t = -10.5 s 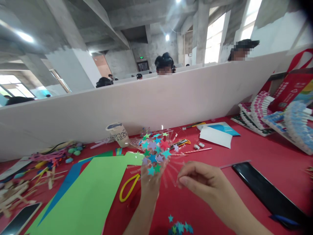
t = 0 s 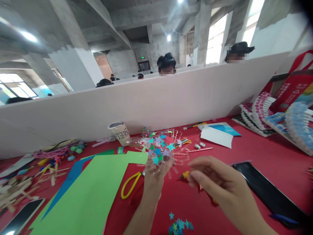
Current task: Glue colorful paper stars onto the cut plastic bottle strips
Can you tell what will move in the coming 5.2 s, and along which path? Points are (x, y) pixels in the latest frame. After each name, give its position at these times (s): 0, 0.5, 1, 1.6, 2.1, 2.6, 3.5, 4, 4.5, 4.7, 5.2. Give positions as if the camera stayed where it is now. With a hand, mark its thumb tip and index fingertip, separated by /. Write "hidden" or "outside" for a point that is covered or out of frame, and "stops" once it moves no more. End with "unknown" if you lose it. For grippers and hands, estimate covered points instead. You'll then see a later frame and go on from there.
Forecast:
cut plastic bottle with paper stars: hidden (163, 152) (165, 153) (162, 149) (159, 149) hidden hidden (159, 156) (160, 156) (158, 155) (158, 152)
right hand: (192, 173)/(188, 169) (190, 167)/(188, 172) (188, 168)/(194, 178) (198, 163)/(191, 163) (194, 182)/(188, 184) (200, 194)/(196, 190) (195, 200)/(190, 197) (197, 194)/(190, 195) (201, 196)/(199, 198) (197, 193)/(192, 198) (186, 176)/(180, 173)

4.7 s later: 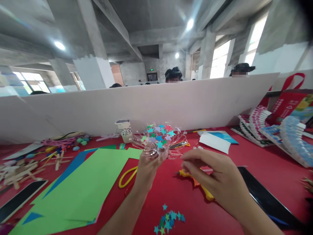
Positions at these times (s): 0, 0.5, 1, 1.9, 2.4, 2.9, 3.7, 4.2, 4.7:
cut plastic bottle with paper stars: (158, 139) (158, 141) (161, 141) (160, 144) hidden hidden (161, 145) (158, 146) (157, 145)
left hand: (169, 153)/(167, 149) (168, 151)/(161, 148) (168, 152)/(160, 150) (162, 153)/(156, 151) unknown
right hand: (186, 163)/(182, 165) (180, 157)/(175, 154) (178, 157)/(174, 158) (175, 158)/(174, 158) (173, 162)/(171, 161) (173, 159)/(174, 160) (174, 160)/(180, 162) (179, 158)/(177, 156) (182, 160)/(180, 157)

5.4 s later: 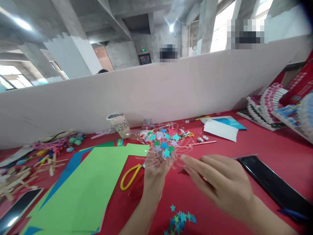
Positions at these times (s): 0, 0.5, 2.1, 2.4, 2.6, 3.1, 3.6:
cut plastic bottle with paper stars: (162, 144) (163, 145) (161, 149) (159, 147) (157, 145) (166, 139) (161, 139)
right hand: (192, 171)/(181, 158) (193, 172)/(186, 165) (214, 162)/(209, 160) (207, 160)/(202, 157) (198, 159)/(192, 158) (196, 151)/(187, 146) (185, 153)/(178, 145)

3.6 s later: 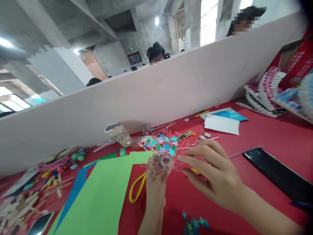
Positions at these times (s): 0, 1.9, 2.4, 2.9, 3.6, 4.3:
cut plastic bottle with paper stars: (162, 149) (161, 152) (161, 155) (165, 156) (162, 153) (164, 154)
left hand: (169, 163)/(161, 154) (161, 171)/(161, 166) (164, 170)/(158, 167) (167, 174)/(160, 170) (171, 165)/(166, 163) (173, 165)/(167, 163)
right hand: (189, 167)/(180, 161) (182, 168)/(185, 173) (184, 172)/(189, 178) (185, 178)/(189, 179) (197, 183)/(185, 175) (195, 183)/(187, 180)

